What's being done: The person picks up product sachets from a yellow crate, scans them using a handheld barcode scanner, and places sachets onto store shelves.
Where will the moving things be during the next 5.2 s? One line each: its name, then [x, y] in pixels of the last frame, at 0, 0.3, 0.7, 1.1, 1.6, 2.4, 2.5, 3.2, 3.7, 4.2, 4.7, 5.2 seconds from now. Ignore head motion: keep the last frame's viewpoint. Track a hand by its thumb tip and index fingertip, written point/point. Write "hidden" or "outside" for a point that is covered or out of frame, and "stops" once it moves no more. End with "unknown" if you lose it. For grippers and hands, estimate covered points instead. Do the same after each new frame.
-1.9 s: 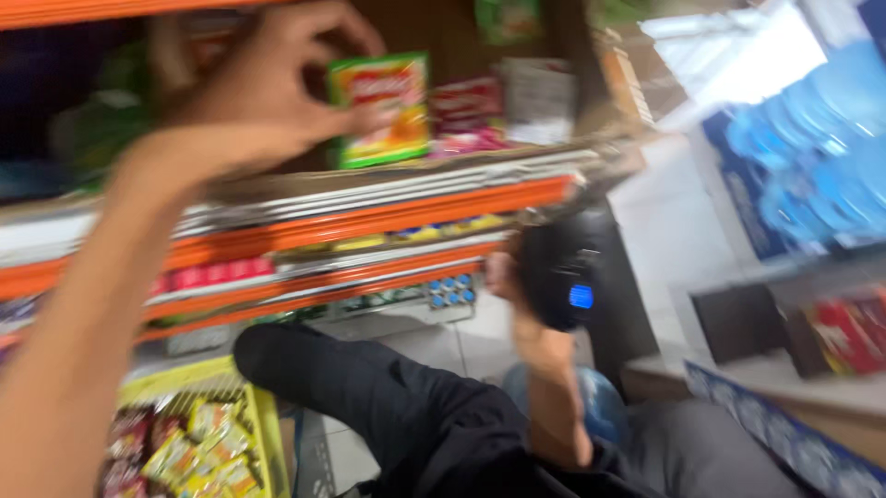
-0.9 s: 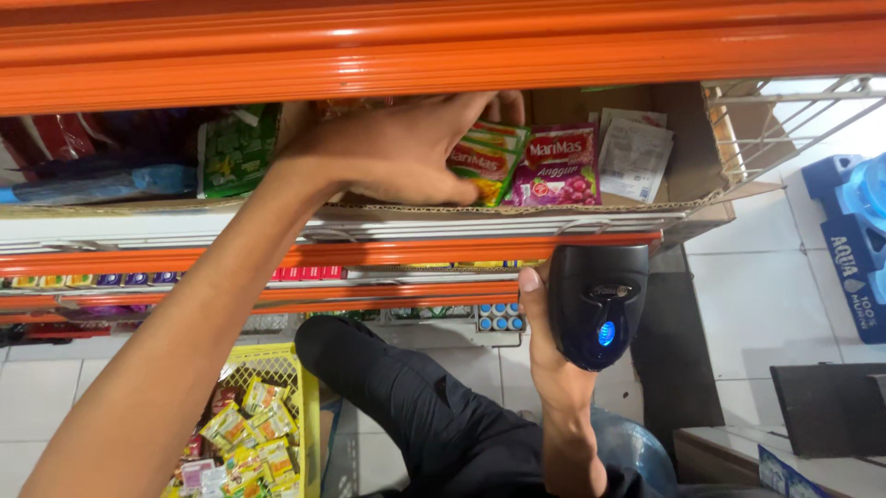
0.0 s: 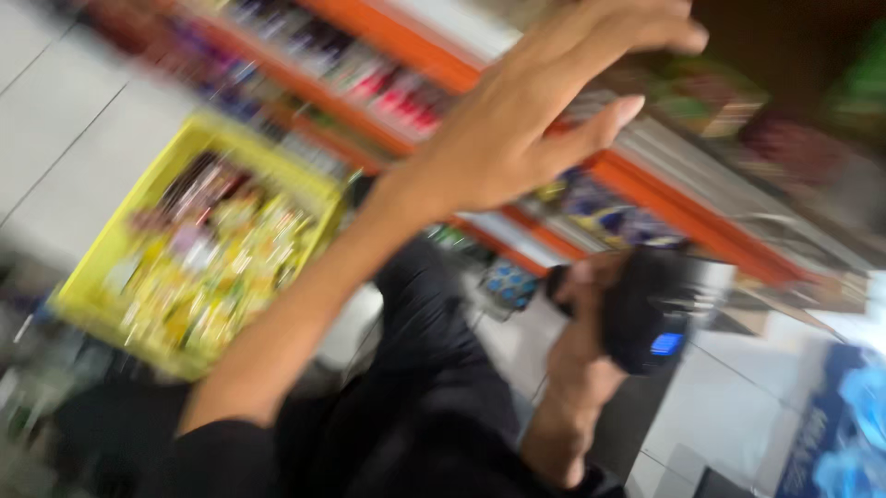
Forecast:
black handheld barcode scanner: [651, 308] [409, 215] [234, 354] [302, 294] [266, 276] [251, 285] [272, 274] [694, 350] [588, 302] [315, 243] [290, 270] [303, 279]
green mango Marimas sachet: hidden hidden hidden hidden [191, 268] [186, 254] [210, 248] [774, 81] [756, 72] hidden hidden hidden
left hand: [627, 123]/[664, 49] [322, 243]/[315, 227] [236, 304]/[218, 297] [243, 290]/[213, 279] [178, 273]/[187, 266] [138, 247]/[191, 230] [175, 244]/[220, 226] [829, 65]/outside [732, 128]/outside [250, 219]/[237, 209] [233, 285]/[219, 274] [231, 280]/[193, 261]
right hand: [578, 268]/[603, 278] [381, 250]/[384, 249] [243, 366]/[232, 352] [291, 315]/[299, 313] [253, 291]/[260, 292] [240, 314]/[256, 314] [251, 302]/[261, 296] [643, 319]/[658, 318] [524, 286]/[527, 285] [304, 273]/[315, 270] [280, 288]/[295, 293] [294, 298]/[308, 296]

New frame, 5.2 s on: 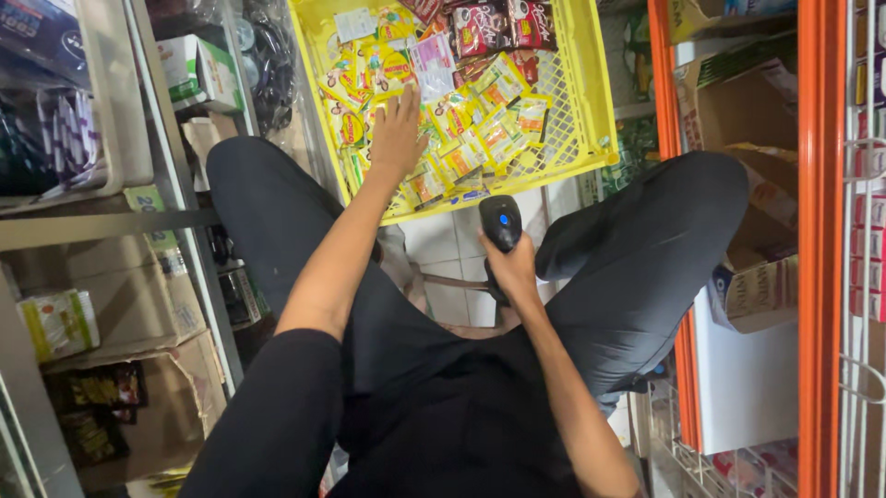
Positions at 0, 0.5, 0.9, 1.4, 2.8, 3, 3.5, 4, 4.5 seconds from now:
black handheld barcode scanner: [501, 223] [500, 223] [494, 220] [487, 224] [477, 232] [479, 232] [580, 285] outside outside
green mango Marimas sachet: hidden [427, 142] [452, 163] [459, 162] [473, 183] [475, 176] [541, 252] outside outside
left hand: [424, 140]/[415, 93] [414, 149]/[417, 137] [446, 174]/[457, 162] [453, 160]/[462, 156] [466, 183]/[458, 148] [468, 184]/[462, 147] [521, 260]/[530, 217] outside outside
right hand: [479, 233]/[488, 239] [480, 234]/[490, 229] [470, 230]/[480, 239] [464, 237]/[473, 243] [458, 244]/[489, 232] [460, 250]/[482, 244] [542, 286]/[584, 280] outside outside

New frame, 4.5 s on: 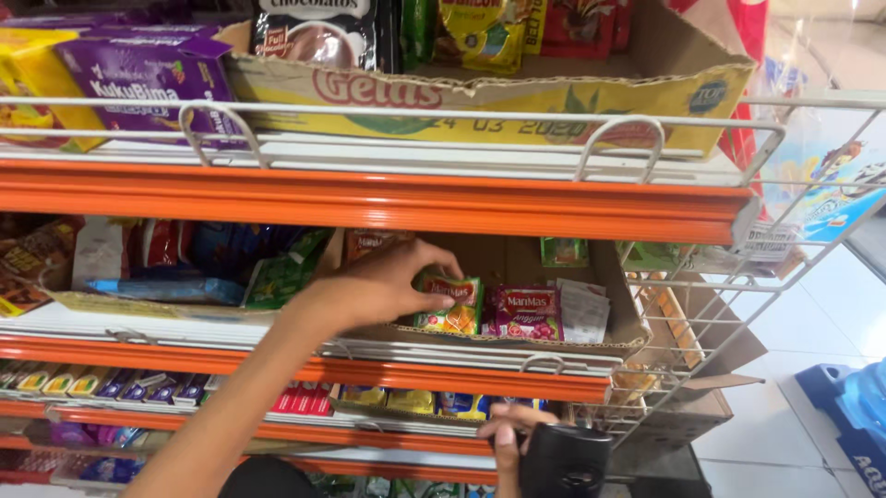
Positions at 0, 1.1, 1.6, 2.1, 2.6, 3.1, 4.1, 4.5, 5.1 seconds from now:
black handheld barcode scanner: [565, 463] outside outside outside outside outside [252, 451] [588, 381] [546, 379]
green mango Marimas sachet: [450, 304] hidden hidden hidden hidden hidden [474, 212] [474, 212] hidden
green mango Marimas sachet: hidden outside outside outside outside outside outside [429, 260] [508, 214]
left hand: [450, 304]/[457, 277] outside outside outside outside outside outside/[203, 495] [409, 281]/[395, 246] [487, 246]/[506, 176]
right hand: [509, 424]/[512, 412] outside outside outside outside outside outside/[235, 482] [513, 368]/[500, 359] [492, 380]/[500, 388]

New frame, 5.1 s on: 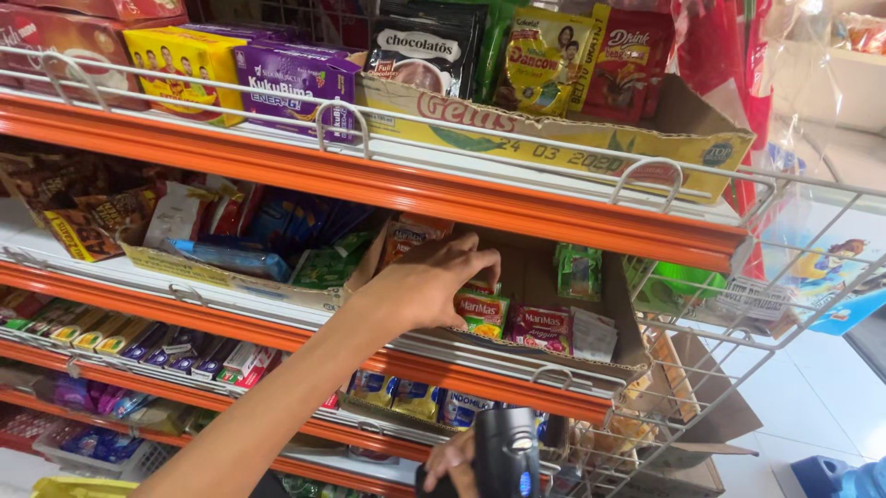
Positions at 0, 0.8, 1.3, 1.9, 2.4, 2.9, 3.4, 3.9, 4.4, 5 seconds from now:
black handheld barcode scanner: [505, 454] [399, 453] outside outside outside outside outside outside outside outside
green mango Marimas sachet: [480, 313] [474, 294] stops
left hand: [463, 334]/[486, 281] [375, 329]/[380, 280] outside outside outside outside outside outside outside outside
right hand: [458, 447]/[464, 455] [342, 460]/[355, 471] outside outside outside outside outside outside outside outside

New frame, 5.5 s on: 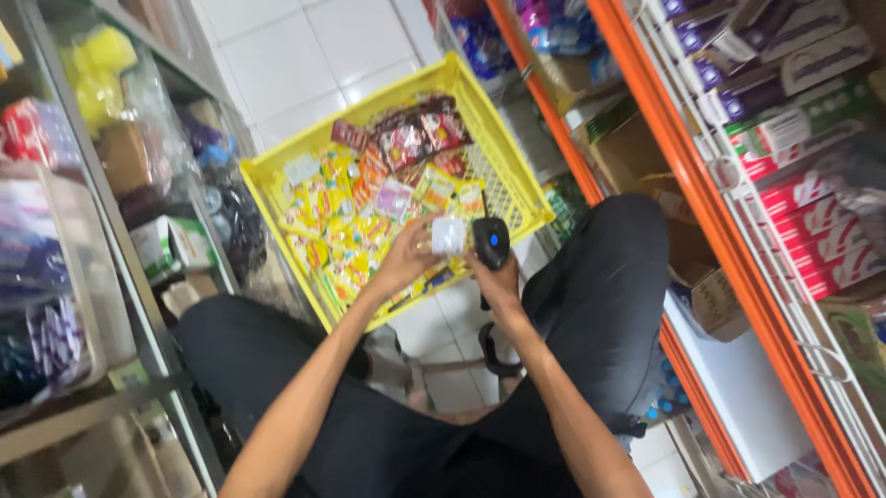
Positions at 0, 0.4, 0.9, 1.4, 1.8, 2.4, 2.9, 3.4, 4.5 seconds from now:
black handheld barcode scanner: [490, 243] [497, 242] [500, 249] [506, 252] [510, 250] [507, 244] [511, 247] [808, 452] outside
small white sachet: [448, 237] [466, 248] [469, 273] [471, 281] [474, 282] [470, 281] [467, 285] outside hidden
left hand: [440, 259]/[443, 213] [457, 257]/[462, 236] [462, 259]/[463, 256] [465, 268]/[465, 264] [465, 265]/[465, 266] [465, 263]/[464, 265] [465, 262]/[465, 266] [660, 397]/[682, 358] outside
right hand: [465, 254]/[471, 252] [466, 259]/[478, 258] [471, 264]/[482, 266] [473, 264]/[487, 263] [479, 261]/[493, 258] [473, 264]/[480, 256] [472, 268]/[486, 258] [687, 429]/[724, 439] outside

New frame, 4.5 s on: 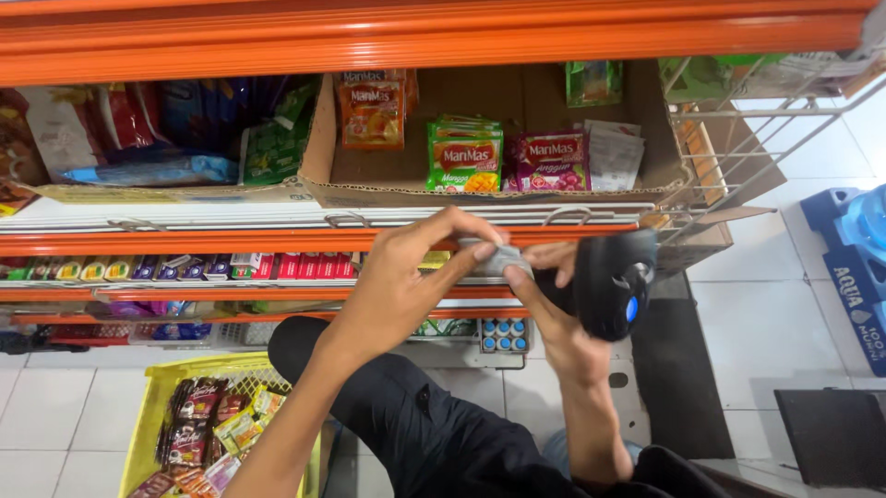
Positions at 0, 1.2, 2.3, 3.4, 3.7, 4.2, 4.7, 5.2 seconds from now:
black handheld barcode scanner: [612, 284] [682, 309] [317, 458] [314, 470] [320, 463] [277, 466] [280, 451] [281, 462]
small white sachet: [496, 259] [617, 156] hidden hidden hidden hidden hidden hidden
purple drink sachet: [223, 472] [223, 472] [223, 472] [223, 472] [229, 469] [226, 490] outside outside
left hand: [487, 258]/[490, 242] [616, 174]/[634, 108] [314, 437]/[310, 422] [262, 477]/[235, 481] [250, 461]/[224, 470] [218, 492]/[226, 483] outside/[202, 470] outside/[216, 467]
right hand: [511, 277]/[553, 277] [610, 259]/[622, 267] [291, 377]/[295, 359] [335, 453]/[307, 449] [338, 448]/[317, 445] [294, 461]/[273, 459] [288, 474]/[291, 465] [289, 484]/[296, 478]

